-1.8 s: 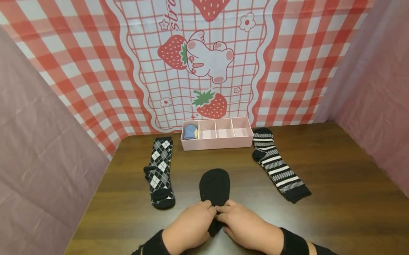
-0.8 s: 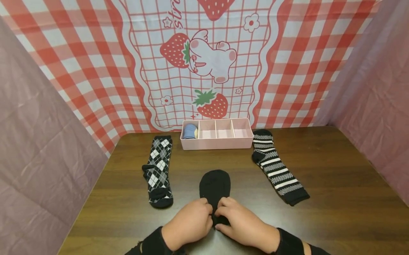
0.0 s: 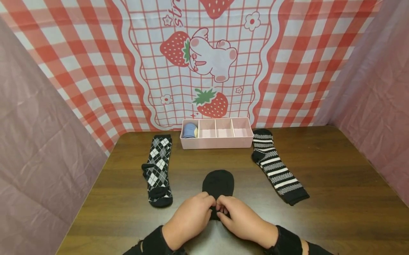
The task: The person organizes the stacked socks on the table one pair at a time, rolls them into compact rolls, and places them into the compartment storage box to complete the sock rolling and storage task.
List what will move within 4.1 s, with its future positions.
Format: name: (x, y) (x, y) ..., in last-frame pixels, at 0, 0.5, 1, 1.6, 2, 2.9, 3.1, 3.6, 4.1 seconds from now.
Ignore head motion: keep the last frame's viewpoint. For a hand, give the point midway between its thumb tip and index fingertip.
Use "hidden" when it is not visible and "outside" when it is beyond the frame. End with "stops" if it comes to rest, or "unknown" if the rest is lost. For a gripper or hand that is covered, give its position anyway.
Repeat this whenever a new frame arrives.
plain black pair of socks: (217, 193) (217, 193) (216, 195) (215, 197) (217, 197) (218, 200) stops

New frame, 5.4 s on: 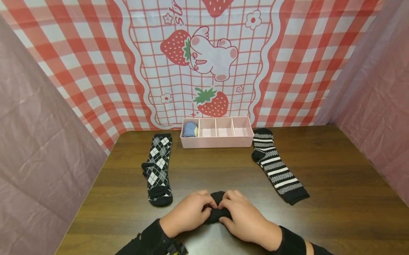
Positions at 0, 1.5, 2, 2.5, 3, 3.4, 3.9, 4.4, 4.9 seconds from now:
right hand: (222, 214) (220, 209) (220, 216) (220, 213) (220, 211) (220, 211) (220, 211) (226, 202) (223, 208)

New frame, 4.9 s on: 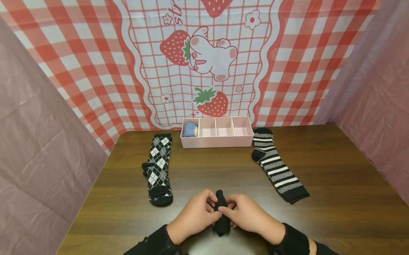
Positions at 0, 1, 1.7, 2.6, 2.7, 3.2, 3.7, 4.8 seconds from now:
plain black pair of socks: (222, 213) (226, 210) (226, 211) (226, 210) (227, 210) (227, 210) (227, 210) (217, 162)
left hand: (223, 207) (225, 206) (215, 190) (186, 121) stops
right hand: (223, 208) (227, 204) (225, 203) (225, 205) (225, 205) (225, 205) (225, 205) (217, 157)

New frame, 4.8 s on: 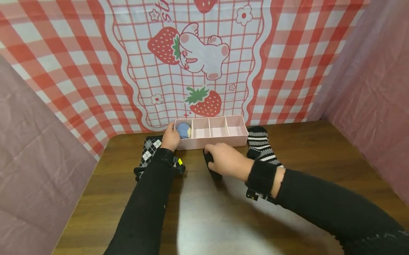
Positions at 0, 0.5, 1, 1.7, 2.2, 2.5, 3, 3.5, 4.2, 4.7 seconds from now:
plain black pair of socks: (212, 164) (201, 133) (194, 130) (194, 130) (194, 131) (194, 131) (203, 133) stops
black and white striped socks: (267, 156) (267, 156) (267, 156) (267, 156) (267, 156) (267, 156) (267, 156) (267, 156) (281, 168) (278, 167)
left hand: (179, 124) (178, 124) (179, 124) (179, 124) (179, 124) (179, 124) (179, 125) (194, 114) (274, 156) (269, 161)
right hand: (212, 159) (203, 126) (199, 119) (201, 133) (203, 134) (203, 133) (206, 132) (241, 145) (277, 186) (279, 195)

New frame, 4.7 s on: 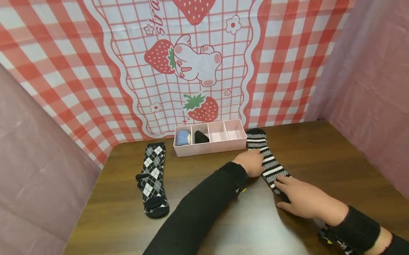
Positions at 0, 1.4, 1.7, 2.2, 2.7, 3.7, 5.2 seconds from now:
black and white striped socks: (271, 167) (234, 188) (221, 191) (206, 193) (207, 194) (203, 193) (202, 191)
left hand: (267, 162) (232, 190) (219, 193) (207, 193) (208, 197) (215, 232) (206, 220)
right hand: (277, 195) (244, 226) (231, 228) (213, 230) (219, 231) (221, 225) (214, 227)

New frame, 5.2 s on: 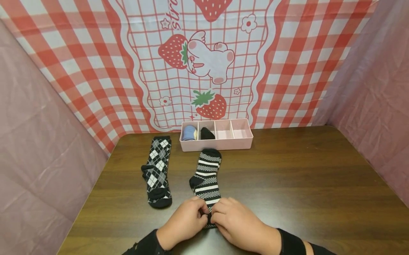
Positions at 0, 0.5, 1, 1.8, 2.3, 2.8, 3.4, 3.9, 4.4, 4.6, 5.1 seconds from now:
black and white striped socks: (207, 187) (207, 187) (207, 186) (211, 192) (209, 193) (210, 197) (211, 197) (212, 197) (212, 198) stops

